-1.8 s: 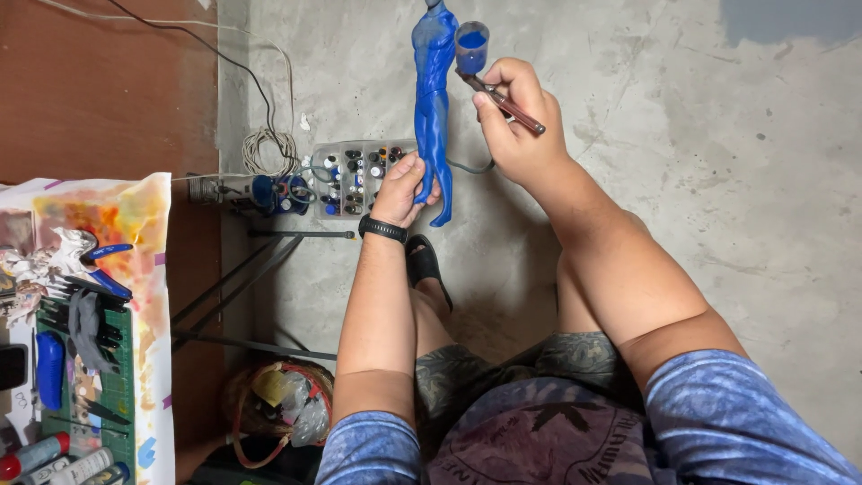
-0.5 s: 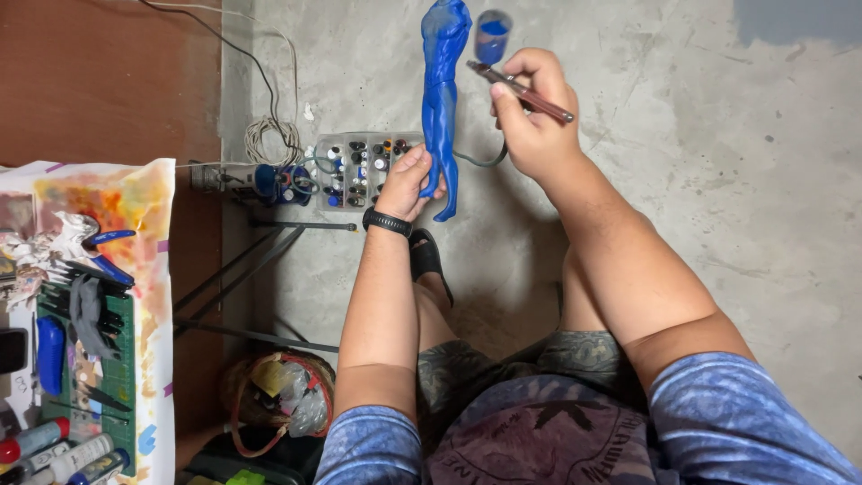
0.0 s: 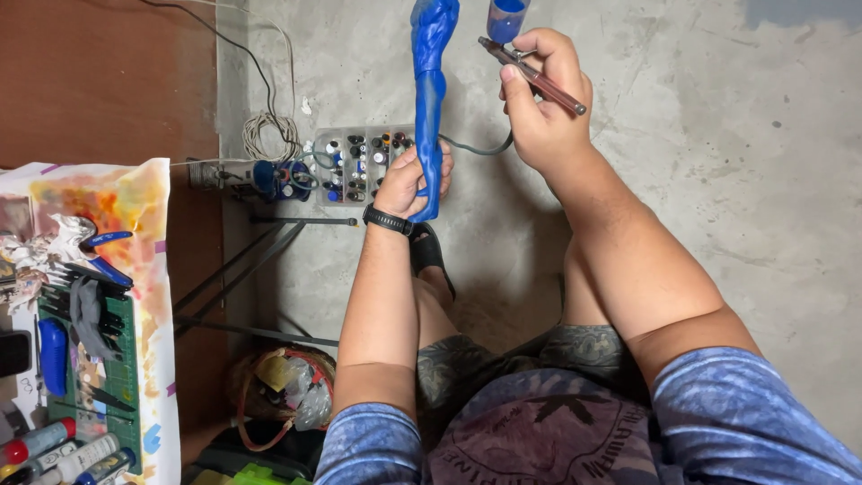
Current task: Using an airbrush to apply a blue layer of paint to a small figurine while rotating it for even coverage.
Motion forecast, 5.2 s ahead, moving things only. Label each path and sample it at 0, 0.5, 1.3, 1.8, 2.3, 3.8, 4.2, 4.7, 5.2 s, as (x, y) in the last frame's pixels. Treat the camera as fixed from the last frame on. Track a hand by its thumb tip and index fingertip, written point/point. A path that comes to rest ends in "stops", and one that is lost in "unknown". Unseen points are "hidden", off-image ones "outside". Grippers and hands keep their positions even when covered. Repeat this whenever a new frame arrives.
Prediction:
blue humanoid figurine: (430, 78) (429, 80) (392, 75) (348, 77) (351, 73) (412, 78) stops
airbrush with blue paint cup: (527, 73) (524, 74) (515, 80) (521, 75) (518, 77) (467, 120) (465, 125) (469, 116) (465, 126)
left hand: (436, 156)/(449, 150) (437, 160)/(448, 153) (417, 142)/(426, 133) (379, 146)/(401, 145) (381, 141)/(403, 140) (417, 139)/(442, 141) stops
right hand: (511, 71)/(520, 46) (509, 73)/(522, 58) (500, 79)/(510, 58) (505, 73)/(514, 54) (502, 74)/(510, 55) (452, 121)/(456, 106) (449, 129)/(453, 118) (455, 120)/(458, 107) (453, 132)/(455, 118)

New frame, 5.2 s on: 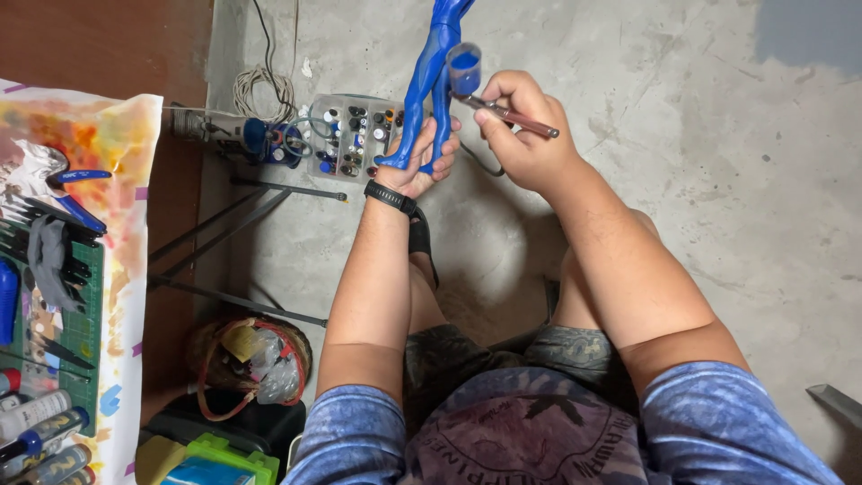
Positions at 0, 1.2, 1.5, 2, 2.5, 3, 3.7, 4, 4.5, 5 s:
blue humanoid figurine: (439, 54) (439, 53) (421, 47) (383, 41) (363, 24) (360, 9) (312, 36) (236, 107) (110, 320) (83, 286)
airbrush with blue paint cup: (498, 112) (498, 111) (518, 95) (544, 79) (551, 60) (549, 54) (567, 44) (595, 65) (525, 182) (521, 208)
left hand: (434, 120)/(458, 125) (434, 121)/(458, 127) (422, 118)/(446, 124) (400, 102)/(414, 108) (383, 96)/(389, 82) (381, 89)/(378, 76) (343, 108)/(328, 97) (287, 171)/(269, 171) (197, 350)/(189, 348) (153, 354)/(126, 358)
right hand: (484, 116)/(489, 102) (480, 113)/(485, 103) (504, 95)/(509, 74) (527, 75)/(527, 59) (537, 58)/(526, 48) (532, 56)/(523, 47) (553, 46)/(548, 34) (579, 70)/(581, 53) (501, 191)/(496, 172) (503, 213)/(499, 198)

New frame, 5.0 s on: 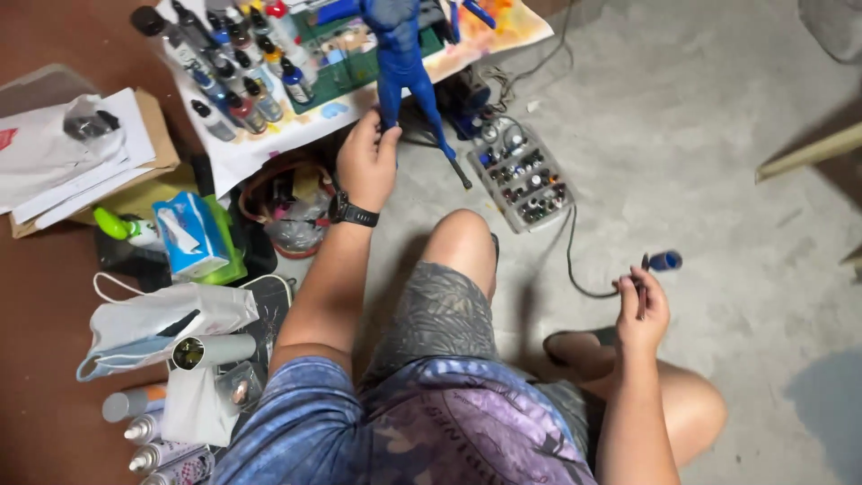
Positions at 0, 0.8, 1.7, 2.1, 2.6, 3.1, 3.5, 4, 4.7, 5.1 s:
blue humanoid figurine: (400, 57) (334, 44) (333, 32) (336, 33) (323, 35) (321, 23) (320, 25) (320, 25) (320, 25) hidden
airbrush with blue paint cup: (641, 286) (638, 283) (641, 286) (641, 286) (640, 286) (640, 286) (642, 288) (639, 285) (755, 265) (775, 250)
small gray figurine arm piece: (404, 30) (404, 30) (404, 30) (404, 30) (404, 30) (404, 30) (404, 30) (520, 102) (649, 183) (675, 188)
left hand: (396, 125)/(380, 111) (356, 115)/(357, 111) (345, 83)/(343, 96) (342, 82)/(336, 94) (319, 88)/(313, 70) (345, 59)/(343, 57) (372, 52)/(374, 44) (400, 20)/(389, 11) (630, 214)/(633, 212) (648, 210)/(653, 213)
right hand: (626, 279)/(633, 268) (625, 282)/(631, 270) (629, 283)/(630, 275) (628, 283)/(629, 274) (627, 284)/(629, 274) (628, 283)/(629, 273) (629, 285)/(629, 275) (627, 282)/(627, 273) (750, 259)/(769, 252) (768, 242)/(784, 236)

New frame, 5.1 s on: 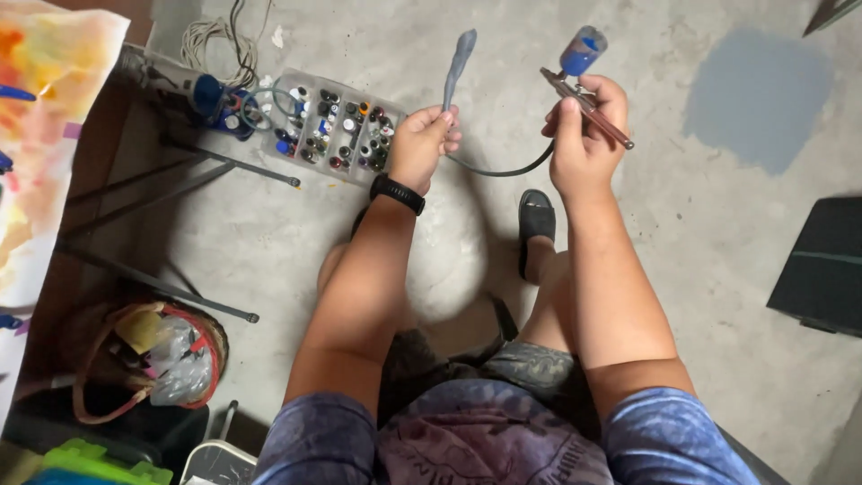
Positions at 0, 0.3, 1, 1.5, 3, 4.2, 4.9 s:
airbrush with blue paint cup: (583, 106) (560, 91) (536, 101) (543, 97) (529, 105) (532, 109) (537, 108)
small gray figurine arm piece: (457, 70) (467, 76) (466, 79) (466, 80) (467, 78) (463, 84) (466, 87)
right hand: (572, 102)/(584, 83) (547, 88)/(555, 71) (524, 98)/(535, 89) (531, 93)/(543, 83) (515, 102)/(526, 96) (518, 105)/(529, 97) (522, 103)/(535, 95)

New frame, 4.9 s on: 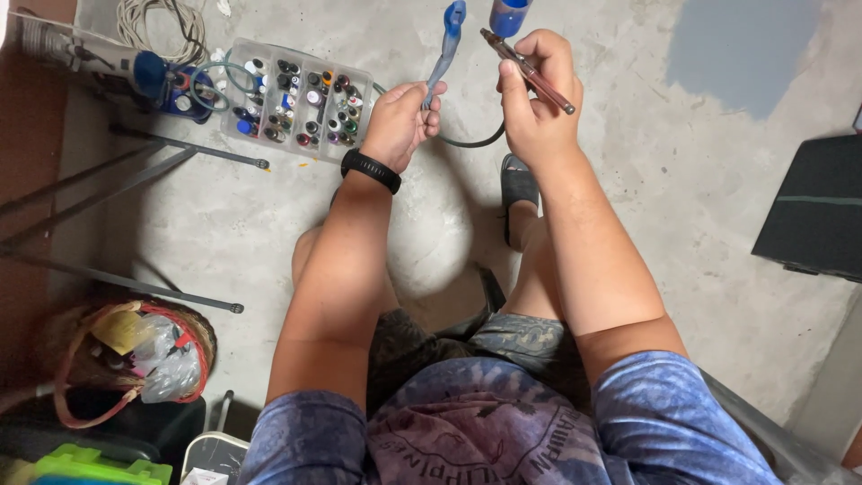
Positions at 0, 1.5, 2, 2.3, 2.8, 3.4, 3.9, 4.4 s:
airbrush with blue paint cup: (524, 69) (530, 77) (510, 89) (510, 87) (506, 88) (501, 89) (519, 92) (513, 122)
small gray figurine arm piece: (446, 51) (425, 49) (442, 60) (441, 61) (442, 62) (441, 63) (435, 64) (419, 67)
right hand: (508, 64)/(522, 54) (514, 71)/(527, 49) (496, 87)/(507, 75) (496, 83)/(507, 75) (493, 87)/(504, 72) (488, 88)/(499, 76) (502, 88)/(517, 63) (498, 119)/(509, 94)

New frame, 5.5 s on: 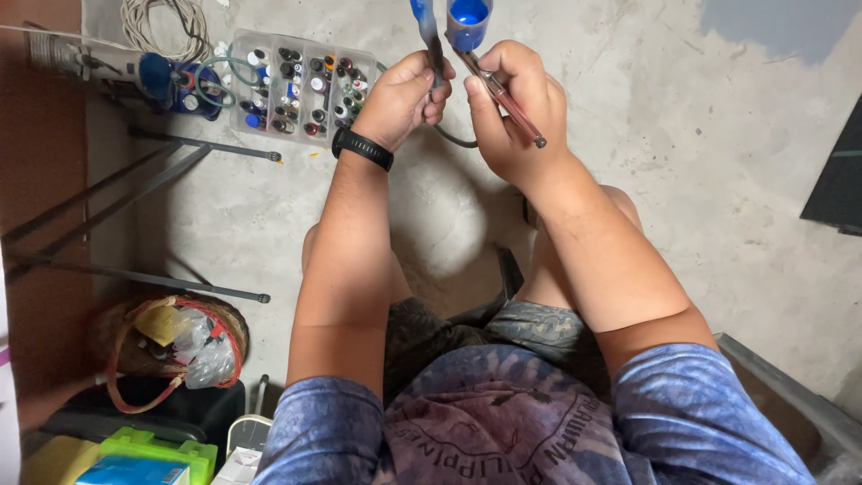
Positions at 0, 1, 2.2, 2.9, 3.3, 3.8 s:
airbrush with blue paint cup: (494, 90) (497, 79) (528, 44) (512, 46) (505, 52) (499, 54)
left hand: (434, 69)/(451, 75) (433, 68)/(449, 75) (432, 53)/(430, 52) stops
right hand: (477, 83)/(490, 70) (482, 77)/(493, 67) (509, 32)/(519, 16) (495, 39)/(507, 27) (486, 46)/(499, 33) (481, 49)/(495, 39)

